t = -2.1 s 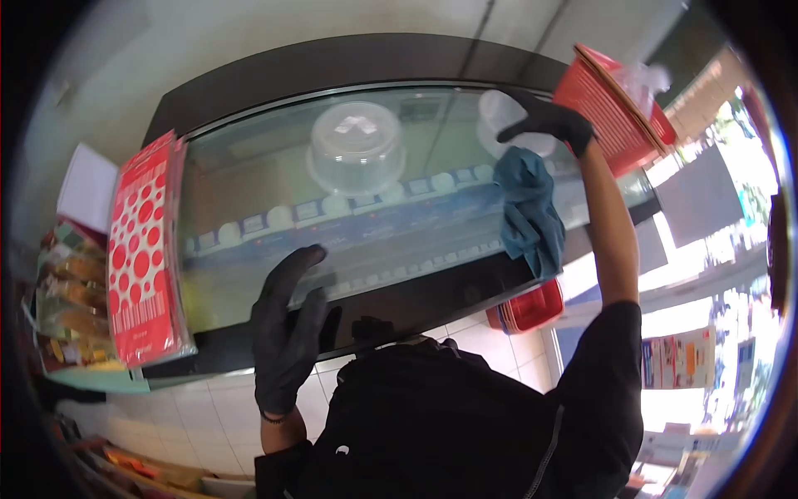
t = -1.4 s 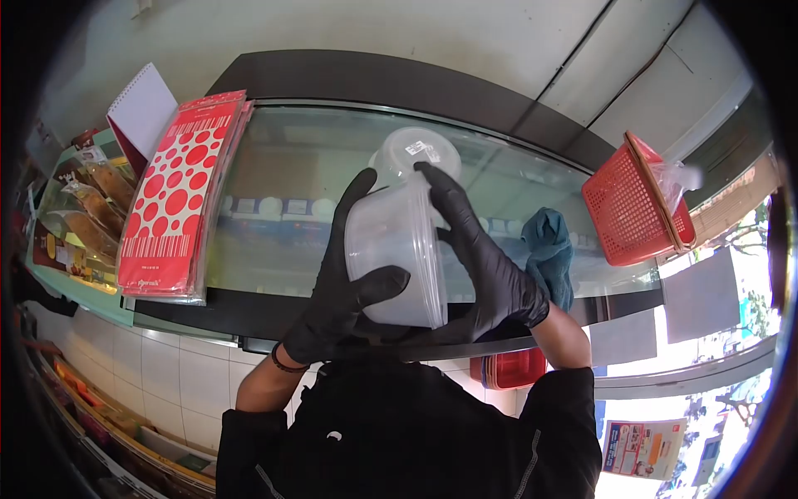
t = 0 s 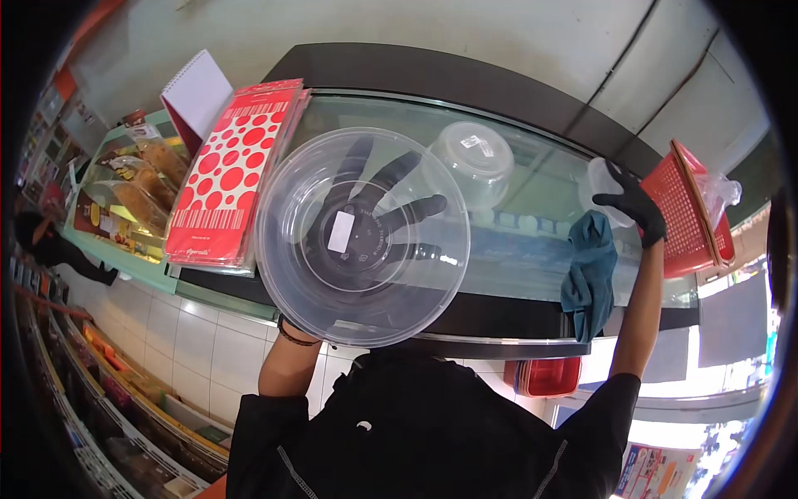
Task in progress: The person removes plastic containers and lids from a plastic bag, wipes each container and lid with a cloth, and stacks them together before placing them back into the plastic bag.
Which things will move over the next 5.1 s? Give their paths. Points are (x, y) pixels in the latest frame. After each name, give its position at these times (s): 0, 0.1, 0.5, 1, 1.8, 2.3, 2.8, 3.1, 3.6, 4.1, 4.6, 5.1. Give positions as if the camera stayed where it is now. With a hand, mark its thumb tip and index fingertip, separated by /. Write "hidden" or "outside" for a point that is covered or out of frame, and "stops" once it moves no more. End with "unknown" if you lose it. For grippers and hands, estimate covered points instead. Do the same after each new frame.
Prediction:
clear round plastic container: (359, 235) (361, 227) (381, 233) (426, 265) (396, 226) (470, 258) (423, 208) (410, 204) (429, 188) (439, 165) (438, 166) (453, 218)
blue cleaning cloth: (589, 272) (589, 272) (581, 261) (460, 245) (479, 318) (528, 327) (518, 234) (499, 226) (475, 237) (503, 247) (519, 227) (528, 280)
left hand: (284, 207)/(325, 171) (274, 222)/(310, 183) (307, 223)/(362, 183) (395, 251)/(409, 202) (343, 248)/(352, 207) (379, 177)/(412, 171) (361, 208)/(368, 176) (345, 222)/(341, 181) (418, 273)/(369, 221) (422, 259)/(382, 189) (379, 226)/(406, 190) (401, 252)/(386, 197)
right hand: (600, 196)/(613, 156) (612, 195)/(631, 156) (583, 281)/(599, 237) (437, 287)/(436, 244) (504, 329)/(482, 280) (519, 303)/(508, 244) (492, 285)/(515, 230) (455, 299)/(460, 240) (426, 319)/(429, 261) (451, 305)/(501, 227) (445, 261)/(494, 205) (539, 259)/(517, 209)

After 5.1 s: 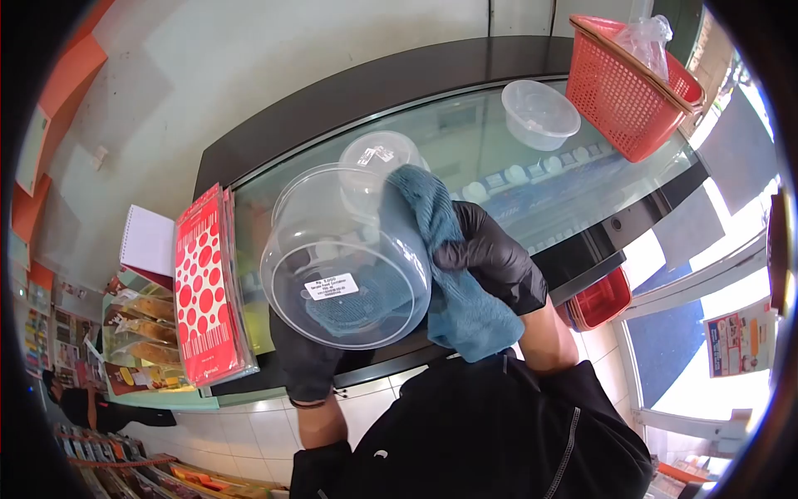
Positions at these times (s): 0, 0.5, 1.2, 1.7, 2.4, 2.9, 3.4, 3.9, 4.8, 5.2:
clear round plastic container: (349, 258) (324, 235) (432, 196) (486, 266) (393, 118) (405, 156) (419, 138) (415, 151) (384, 163) (384, 163)
clear round plastic container: (540, 115) (540, 115) (540, 115) (540, 115) (540, 115) (540, 115) (540, 115) (540, 115) (544, 144) (535, 183)
clear round plastic container: (541, 114) (541, 114) (541, 114) (541, 114) (541, 114) (541, 114) (541, 114) (541, 114) (541, 140) (532, 179)
blue cleaning cloth: (451, 274) (384, 295) (418, 282) (514, 279) (547, 261) (557, 271) (557, 272) (547, 282) (600, 211) (600, 211)
left hand: (334, 305)/(296, 268) (273, 290)/(322, 280) (467, 273)/(431, 190) (481, 293)/(532, 299) (404, 143)/(380, 68) (421, 186)/(398, 118) (437, 187)/(400, 110) (431, 181)/(420, 114) (558, 136)/(544, 119) (506, 188)/(512, 162)
right hand: (440, 255)/(404, 213) (398, 328)/(393, 283) (489, 229)/(465, 205) (491, 208)/(478, 228) (584, 203)/(572, 175) (590, 225)/(576, 194) (588, 225)/(572, 192) (595, 222)/(583, 187) (583, 202)/(600, 103) (549, 229)/(577, 130)

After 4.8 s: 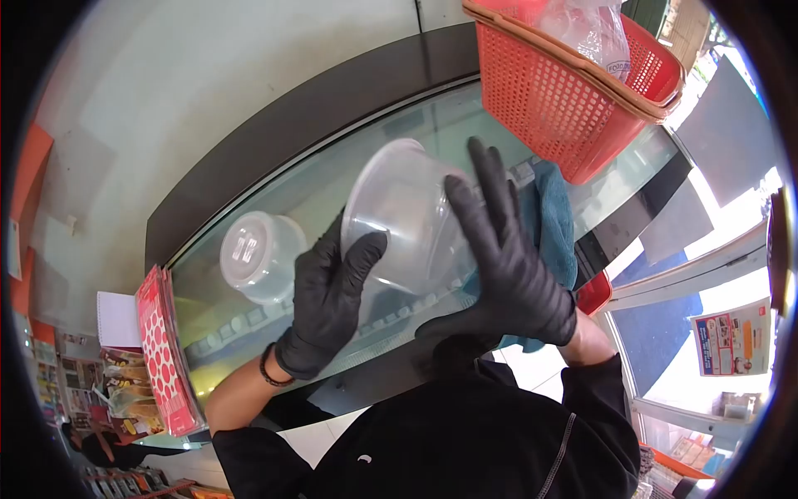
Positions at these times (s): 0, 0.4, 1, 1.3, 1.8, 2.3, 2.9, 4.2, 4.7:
clear round plastic container: (401, 218) (378, 285) (366, 325) (356, 319) (276, 326) (259, 308) (285, 305) (304, 349) (283, 369)
clear round plastic container: (395, 216) (368, 285) (355, 328) (344, 323) (263, 336) (245, 319) (270, 316) (289, 351) (271, 370)
blue cleaning cloth: (549, 237) (549, 237) (549, 237) (549, 237) (549, 237) (549, 237) (314, 230) (435, 233) (435, 233)
left hand: (375, 243)/(370, 208) (308, 326)/(314, 292) (305, 389)/(307, 329) (292, 380)/(290, 312) (190, 351)/(234, 284) (167, 337)/(209, 279) (203, 336)/(263, 268) (248, 372)/(243, 360) (225, 394)/(218, 380)
right hand: (434, 312)/(435, 179) (374, 357)/(348, 275) (340, 395)/(362, 313) (329, 397)/(357, 284) (289, 411)/(234, 365) (452, 276)/(504, 208) (324, 325)/(247, 312) (300, 406)/(262, 332) (281, 418)/(234, 362)

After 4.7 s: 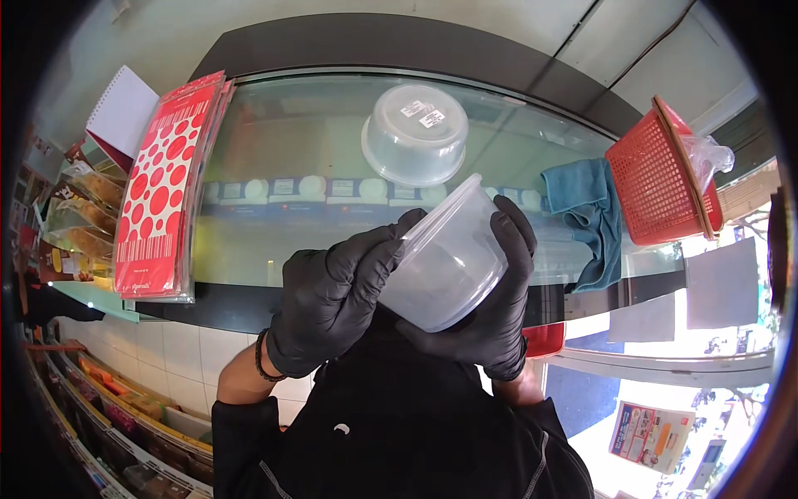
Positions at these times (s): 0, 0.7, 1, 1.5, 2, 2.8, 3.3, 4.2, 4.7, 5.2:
clear round plastic container: (445, 258) (414, 283) (525, 247) (493, 254) (453, 280) (464, 265) (510, 353) (520, 410) (463, 358) (387, 260)
clear round plastic container: (439, 252) (377, 226) (288, 203) (307, 208) (303, 200) stops
blue cleaning cloth: (586, 215) (586, 215) (586, 215) (586, 215) (586, 215) (484, 303) (542, 393) (584, 418) (524, 422) (401, 347)
left hand: (386, 257)/(391, 230) (304, 219)/(294, 185) (215, 188)/(215, 167) (239, 187)/(241, 172) (419, 318)/(417, 285) (445, 321)/(419, 269) (471, 392)/(457, 347) (500, 416)/(529, 392) (434, 338)/(411, 285) (386, 317)/(367, 263)
right hand: (410, 320)/(504, 216) (373, 328)/(489, 228) (543, 309)/(561, 254) (489, 321)/(568, 222) (496, 350)/(558, 209) (489, 352)/(504, 327) (537, 415)/(557, 401) (585, 437)/(608, 405) (530, 444)/(545, 422) (409, 391)/(402, 357)

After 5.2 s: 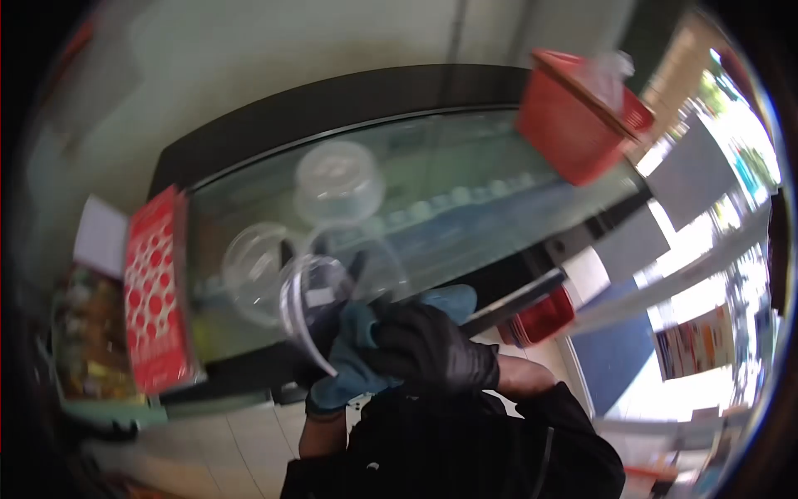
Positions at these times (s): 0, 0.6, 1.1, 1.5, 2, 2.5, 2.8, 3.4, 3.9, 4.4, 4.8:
clear round plastic container: (339, 289) (307, 319) (273, 346) (301, 368) (237, 370) (307, 404) (291, 382) (240, 299) (244, 339) (257, 340) (245, 347)
blue cleaning cloth: (368, 349) (329, 330) (302, 339) (327, 439) (401, 267) (329, 417) (346, 403) (365, 347) (333, 334) (327, 351) (348, 356)
left hand: (355, 334)/(326, 298) (306, 339)/(262, 309) (281, 372)/(243, 357) (308, 372)/(275, 350) (236, 392)/(234, 358) (222, 375)/(265, 360) (213, 372)/(259, 329) (168, 382)/(214, 313) (201, 387)/(210, 347) (212, 387)/(224, 346) (186, 389)/(209, 359)
right hand: (389, 384)/(363, 352) (334, 319)/(320, 299) (319, 342)/(293, 316) (308, 442)/(261, 428) (424, 250)/(436, 191) (334, 416)/(275, 416) (360, 397)/(313, 407) (334, 342)/(313, 286) (335, 297)/(338, 262) (332, 340)/(294, 315) (354, 367)/(322, 354)

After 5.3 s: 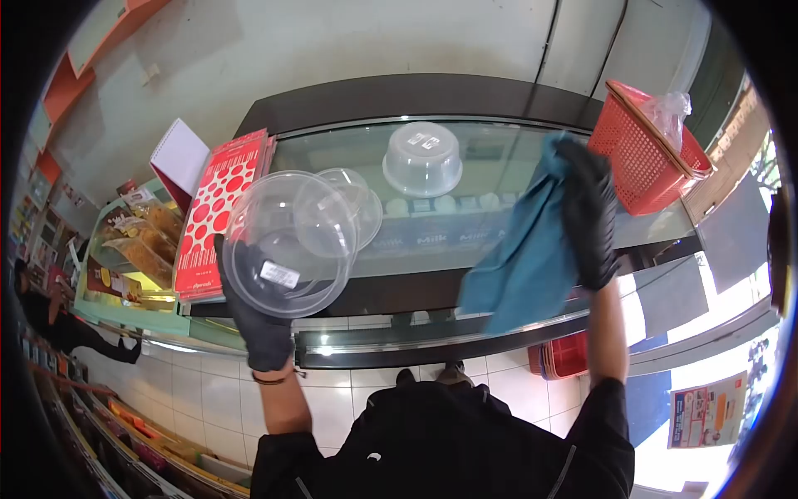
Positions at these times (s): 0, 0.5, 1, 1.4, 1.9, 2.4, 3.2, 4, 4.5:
clear round plastic container: (289, 246) (365, 159) (461, 99) (484, 93) (429, 89) (412, 149) (414, 141) (366, 148) (335, 199)
clear round plastic container: (339, 212) (339, 212) (339, 212) (339, 212) (339, 212) (339, 212) (335, 197) (335, 214) (337, 230)
blue cleaning cloth: (526, 249) (561, 220) stops
left hand: (235, 268)/(226, 242) (339, 170)/(322, 134) (360, 109)/(359, 102) (310, 236)/(292, 214) (313, 252)/(290, 219) (322, 258)/(297, 217) (338, 209)/(303, 167) (351, 246)/(274, 170) (345, 267)/(271, 184)
right hand: (569, 176)/(561, 145) (511, 174)/(492, 88) (488, 140)/(459, 53) (485, 103)/(500, 67) (436, 126)/(439, 57) (405, 164)/(425, 117) (409, 152)/(428, 106) (381, 186)/(364, 108) (359, 233)/(328, 170)

